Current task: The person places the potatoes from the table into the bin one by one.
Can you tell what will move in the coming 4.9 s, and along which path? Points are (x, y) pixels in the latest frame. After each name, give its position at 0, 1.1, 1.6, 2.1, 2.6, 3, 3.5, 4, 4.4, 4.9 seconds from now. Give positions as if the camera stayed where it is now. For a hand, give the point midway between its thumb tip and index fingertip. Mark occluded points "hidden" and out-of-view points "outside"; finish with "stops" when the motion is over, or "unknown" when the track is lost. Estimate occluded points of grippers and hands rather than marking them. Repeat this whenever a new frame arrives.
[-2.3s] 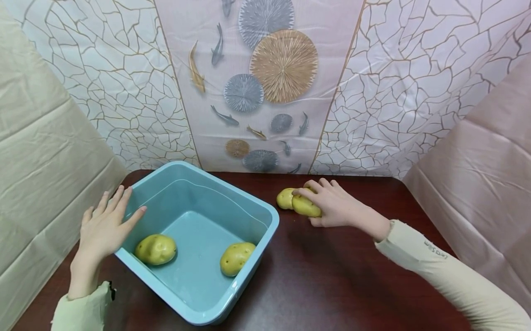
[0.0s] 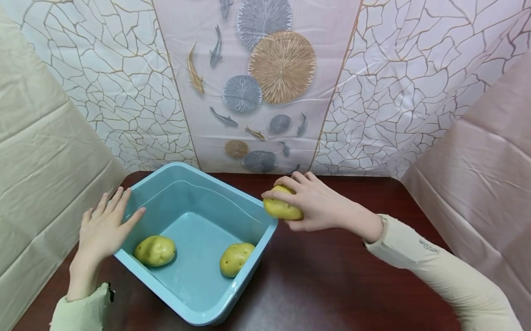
yellow potato: (284, 204) (267, 209) (259, 210) (253, 209) (245, 207) (238, 207) (233, 209) (229, 212) (226, 216) (227, 220)
right hand: (280, 209) (265, 215) (258, 215) (253, 215) (245, 212) (240, 211) (235, 213) (230, 217) (227, 221) (227, 226)

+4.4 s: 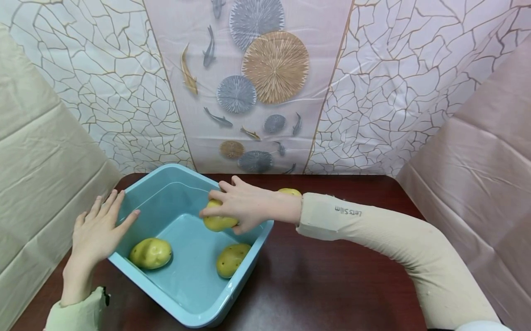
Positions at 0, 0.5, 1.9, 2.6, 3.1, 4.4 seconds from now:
yellow potato: (221, 217) (222, 221) (185, 272) stops
right hand: (223, 222) (223, 227) (228, 217) (233, 214) (236, 212) (244, 214)

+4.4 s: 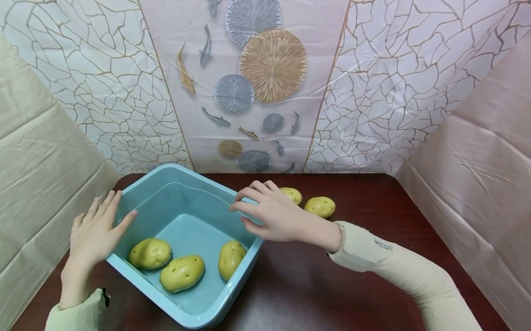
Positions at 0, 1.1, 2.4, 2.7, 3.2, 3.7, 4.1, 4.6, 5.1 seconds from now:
right hand: (242, 214) (259, 220) (276, 219) (281, 220) (291, 220) (299, 220) (306, 217) (314, 211) (320, 209)

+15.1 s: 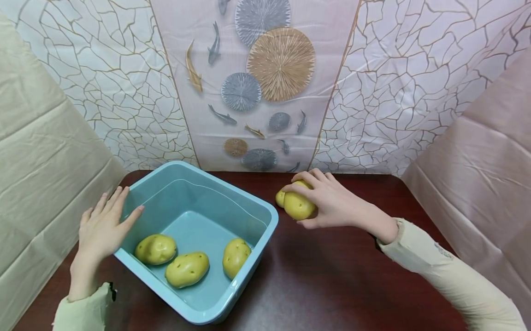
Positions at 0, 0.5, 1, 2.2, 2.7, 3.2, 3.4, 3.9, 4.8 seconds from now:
yellow potato: (301, 201) (292, 204) (284, 206) (262, 209) (253, 212) (245, 214) (241, 217) (234, 220) (219, 222)
right hand: (296, 207) (289, 210) (281, 213) (259, 216) (251, 219) (243, 221) (240, 224) (234, 229) (220, 229)

